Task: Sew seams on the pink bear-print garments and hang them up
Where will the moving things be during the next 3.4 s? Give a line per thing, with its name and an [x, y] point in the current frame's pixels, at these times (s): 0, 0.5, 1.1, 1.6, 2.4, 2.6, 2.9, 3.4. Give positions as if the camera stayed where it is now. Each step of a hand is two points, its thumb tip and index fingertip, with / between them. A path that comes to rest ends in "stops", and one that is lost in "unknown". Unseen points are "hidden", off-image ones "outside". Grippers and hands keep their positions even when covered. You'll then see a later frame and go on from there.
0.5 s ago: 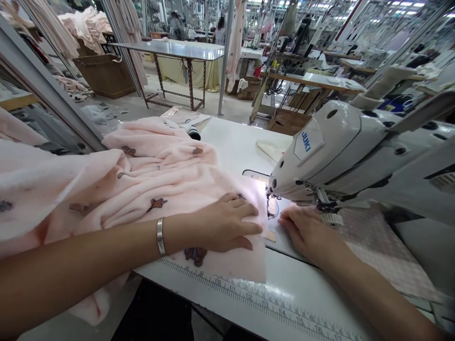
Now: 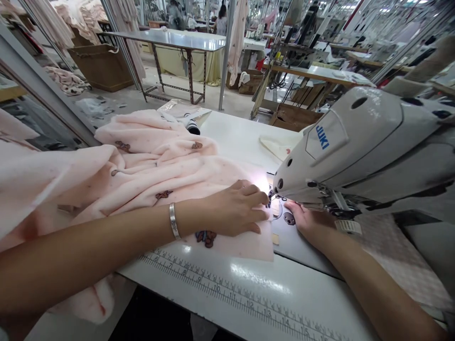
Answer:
pink bear-print fleece garment: [142, 185] [145, 171] [150, 185] [154, 174] [157, 174] [158, 172] [159, 171] [154, 175]
left hand: [260, 228]/[265, 217] [243, 214]/[246, 205] [262, 236]/[263, 221] [268, 244]/[265, 219] [269, 240]/[265, 210] [271, 230]/[263, 203] [271, 221]/[265, 194] [271, 220]/[266, 193]

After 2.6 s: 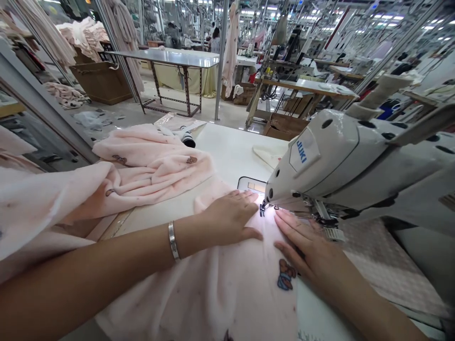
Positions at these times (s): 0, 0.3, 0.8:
left hand: [265, 240]/[256, 212] [265, 231]/[258, 203] [264, 230]/[259, 202]
right hand: [279, 244]/[273, 217] [279, 236]/[276, 215] [287, 225]/[279, 215]

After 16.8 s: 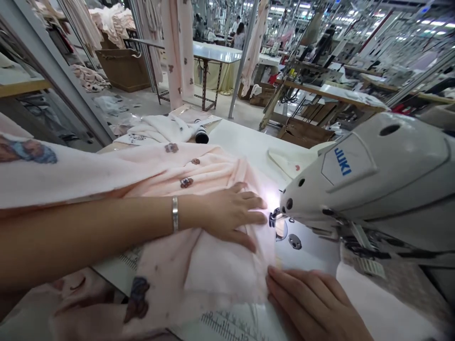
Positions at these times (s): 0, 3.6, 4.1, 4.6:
pink bear-print fleece garment: [156, 189] [151, 206] [160, 210] [173, 200]
left hand: [256, 249]/[264, 224] [259, 215]/[258, 217] [272, 277]/[275, 237] [269, 250]/[264, 238]

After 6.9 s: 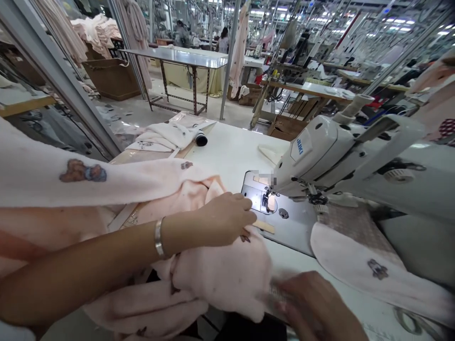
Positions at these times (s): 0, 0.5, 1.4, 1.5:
pink bear-print fleece garment: [156, 210] [150, 217] [173, 240] [174, 240]
left hand: [249, 225]/[244, 227] [258, 249]/[260, 258] [249, 193]/[253, 199] [249, 197]/[250, 200]
right hand: [276, 299]/[272, 291] [256, 331]/[258, 251] unknown

